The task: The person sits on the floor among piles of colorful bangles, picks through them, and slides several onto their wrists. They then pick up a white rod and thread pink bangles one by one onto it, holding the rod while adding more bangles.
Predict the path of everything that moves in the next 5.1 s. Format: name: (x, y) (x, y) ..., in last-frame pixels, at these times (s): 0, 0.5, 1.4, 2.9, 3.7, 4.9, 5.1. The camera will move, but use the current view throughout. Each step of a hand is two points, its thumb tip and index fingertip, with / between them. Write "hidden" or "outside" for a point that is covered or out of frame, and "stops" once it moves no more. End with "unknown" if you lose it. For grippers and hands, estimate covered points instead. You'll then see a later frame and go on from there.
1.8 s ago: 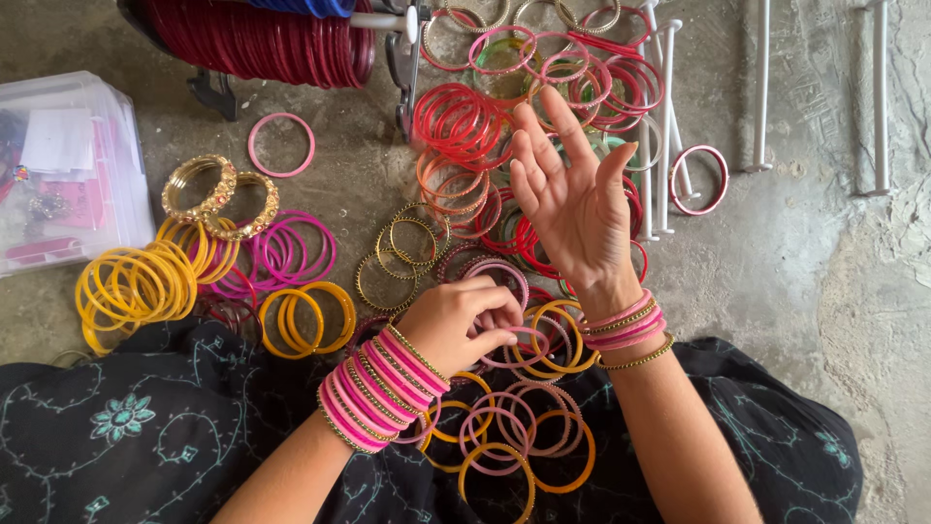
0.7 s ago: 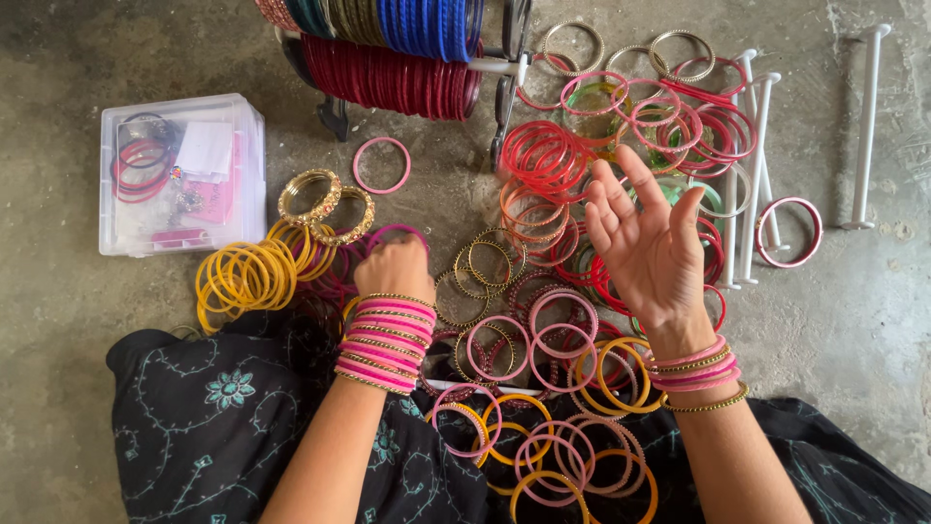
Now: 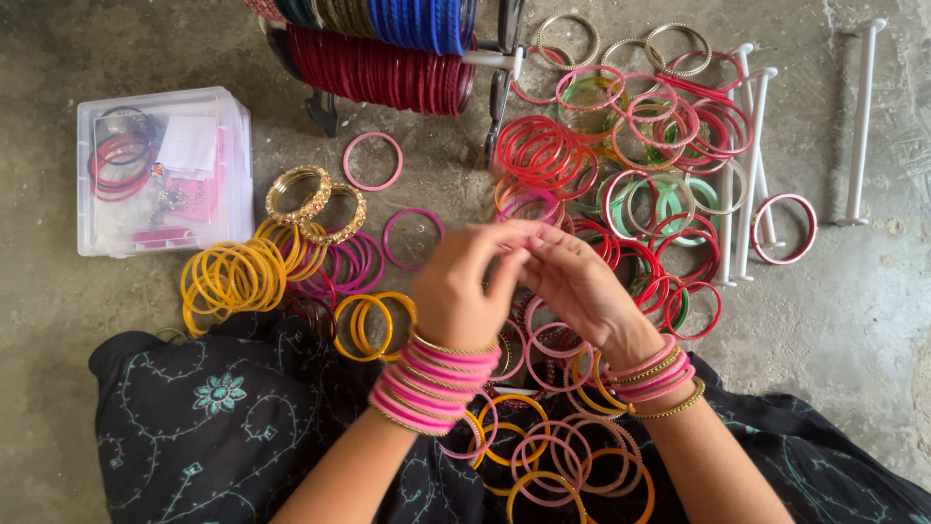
magenta bangle: (527, 215) (561, 262) hidden hidden hidden hidden hidden
gold beaded bangle: hidden hidden hidden (508, 234) (580, 331) hidden hidden
left hand: (520, 243)/(514, 229) (553, 285)/(549, 261) (587, 333)/(577, 285) (497, 239)/(492, 225) (563, 322)/(598, 275) (617, 377)/(605, 324) (567, 329)/(569, 310)
right hand: (534, 235)/(511, 223) (550, 259)/(518, 228) (692, 196)/(563, 169) (566, 212)/(546, 219) (572, 298)/(537, 235) (742, 194)/(658, 144) (721, 201)/(670, 192)

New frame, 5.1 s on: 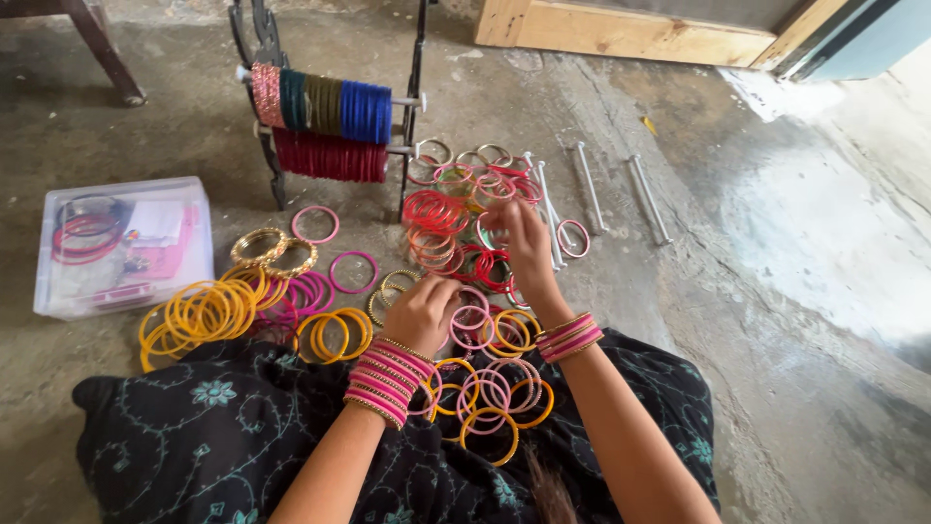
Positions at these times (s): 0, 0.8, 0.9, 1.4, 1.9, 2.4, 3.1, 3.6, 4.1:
light pink bangle: (468, 307) (468, 307) (468, 307) (468, 307) (466, 307) (446, 264) (468, 286) (465, 304) (467, 294)
left hand: (457, 299)/(456, 285) (520, 382)/(530, 366) (520, 381)/(528, 371) (483, 344)/(487, 338) (462, 354)/(466, 340) (435, 281)/(427, 279) (419, 267)/(423, 258) (455, 293)/(487, 266) (440, 277)/(482, 271)
right hand: (512, 203)/(490, 207) (507, 217)/(504, 231) (487, 228)/(493, 242) (483, 232)/(486, 245) (494, 229)/(489, 243) (481, 266)/(469, 285) (477, 279)/(464, 265) (468, 284)/(441, 235) (468, 230)/(422, 202)

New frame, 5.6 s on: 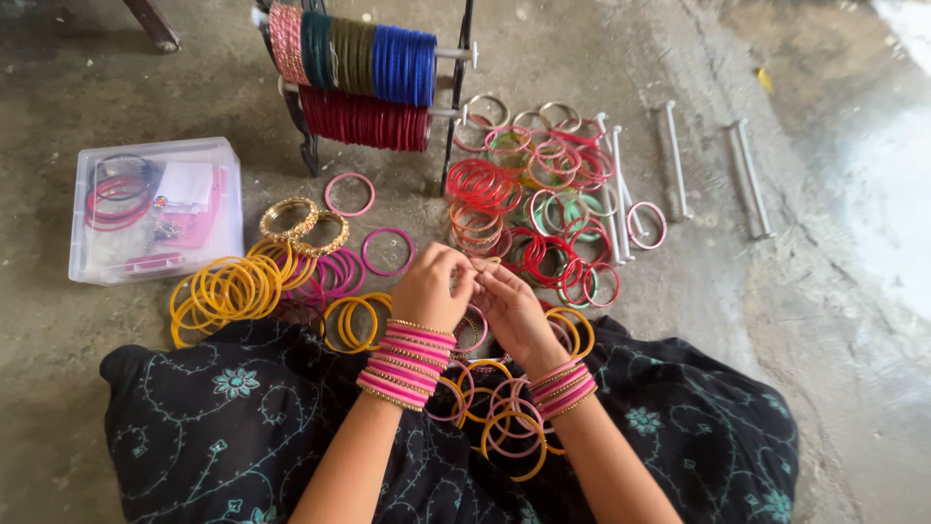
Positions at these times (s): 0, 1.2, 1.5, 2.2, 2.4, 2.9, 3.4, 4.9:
magenta bangle: (387, 252) (387, 252) (387, 252) (387, 252) (387, 252) (397, 254) (438, 241) (415, 285)
gold beaded bangle: (482, 265) (491, 323) (522, 368) hidden hidden hidden hidden hidden
left hand: (468, 271)/(460, 268) (492, 293)/(525, 267) (536, 331)/(555, 292) (393, 277)/(387, 262) (392, 278)/(386, 271) (405, 274)/(395, 274) (422, 257)/(413, 258) (519, 409)/(581, 352)
right hand: (490, 275)/(476, 265) (526, 259)/(453, 216) (537, 192)/(474, 161) (532, 205)/(492, 182) (535, 207)/(496, 184) (507, 225)/(473, 211) (472, 249)/(452, 234) (464, 349)/(441, 308)

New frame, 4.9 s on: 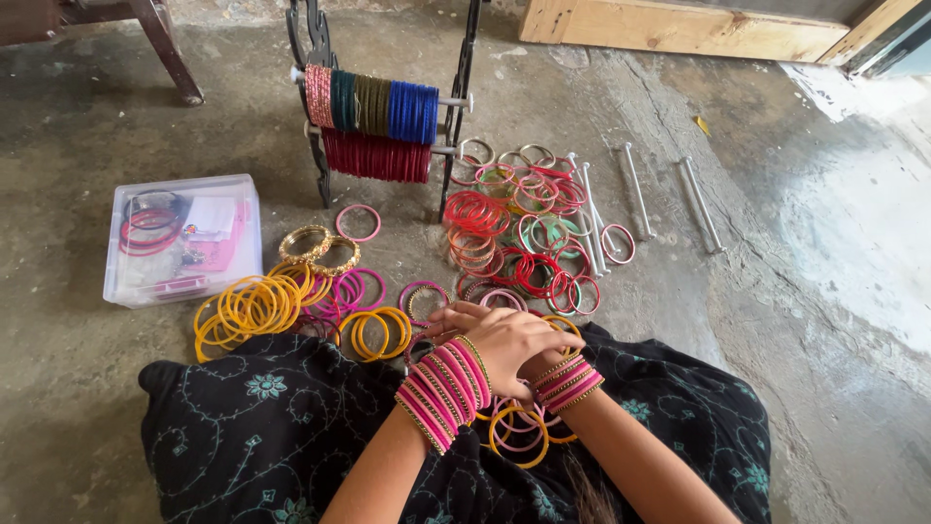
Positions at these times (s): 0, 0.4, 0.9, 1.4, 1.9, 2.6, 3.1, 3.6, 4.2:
magenta bangle: (423, 303) (423, 303) (423, 303) (423, 303) (423, 303) (409, 313) (461, 288) (486, 275) hidden
gold beaded bangle: hidden hidden (501, 350) (455, 319) (388, 306) (360, 333) stops
left hand: (527, 401)/(578, 342) (526, 403)/(565, 349) (501, 406)/(528, 334) (481, 361)/(474, 304) (384, 290)/(393, 294) (424, 322)/(421, 322) (454, 298)/(451, 291) (469, 281)/(485, 261) (518, 309)/(555, 304)
right hand: (473, 350)/(449, 317) (467, 369)/(444, 339) (480, 378)/(459, 357) (475, 330)/(453, 329) (474, 291)/(449, 290) (484, 292)/(462, 291) (476, 291)/(466, 286) (480, 268)/(456, 247) (530, 206)/(465, 192)

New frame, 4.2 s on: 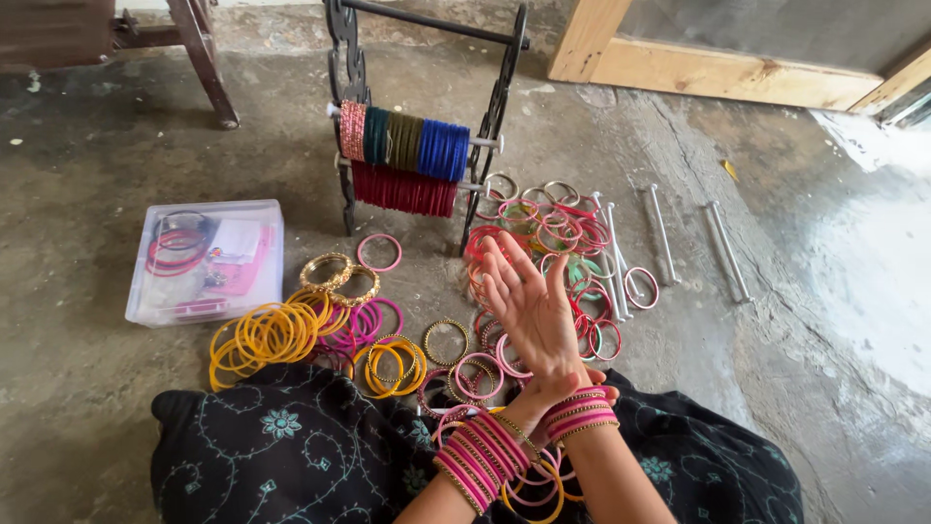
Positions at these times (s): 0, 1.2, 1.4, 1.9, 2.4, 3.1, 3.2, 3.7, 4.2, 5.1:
light pink bangle: (477, 376) (477, 376) (477, 376) (477, 376) (487, 378) (500, 331) (511, 331) (516, 348) (528, 371) hidden
left hand: (551, 359)/(587, 353) (397, 316)/(379, 294) (410, 330)/(401, 312) (484, 395)/(481, 394) (481, 383)/(473, 378) (500, 342)/(491, 337) (507, 351)/(502, 342) (512, 342)/(519, 312) (532, 349)/(552, 329) (451, 327)/(439, 314)
right hand: (568, 254)/(502, 234) (506, 314)/(491, 315) (520, 314)/(507, 314) (521, 313)/(509, 315) (515, 318)/(502, 323) (509, 332)/(494, 328) (514, 331)/(500, 317) (526, 326)/(498, 292) (558, 315)/(490, 278) (574, 265)/(522, 244)

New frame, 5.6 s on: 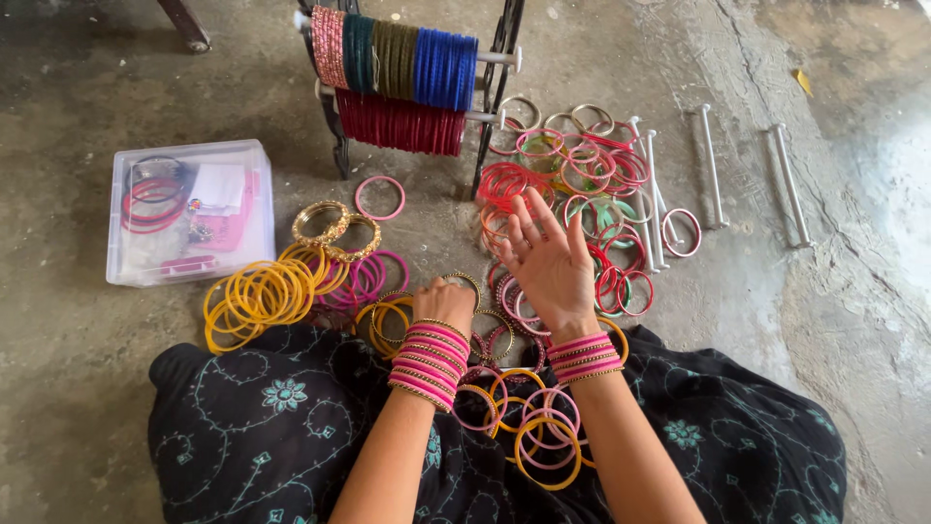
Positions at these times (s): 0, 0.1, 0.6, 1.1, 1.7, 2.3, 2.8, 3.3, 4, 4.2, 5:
gold beaded bangle: (490, 335) (490, 335) (490, 335) (495, 323) (520, 271) (543, 292) (585, 350) hidden hidden hidden hidden
light pink bangle: hidden hidden hidden hidden hidden hidden hidden hidden hidden (547, 382) (565, 281)
left hand: (462, 311)/(459, 310) (465, 310)/(461, 309) (485, 315)/(470, 300) (487, 294)/(476, 287) (529, 263)/(502, 240) (513, 273)/(558, 251) (573, 317)/(609, 331) (538, 308)/(516, 273) (552, 390)/(558, 369) (552, 391)/(554, 372) (566, 302)/(566, 288)
right hand: (580, 213)/(532, 190) (577, 212)/(528, 190) (570, 223)/(524, 202) (563, 223)/(519, 211) (539, 259)/(526, 232) (552, 247)/(498, 212) (552, 213)/(515, 188) (567, 208)/(530, 187) (620, 228)/(590, 210) (620, 229)/(589, 211) (561, 283)/(541, 267)

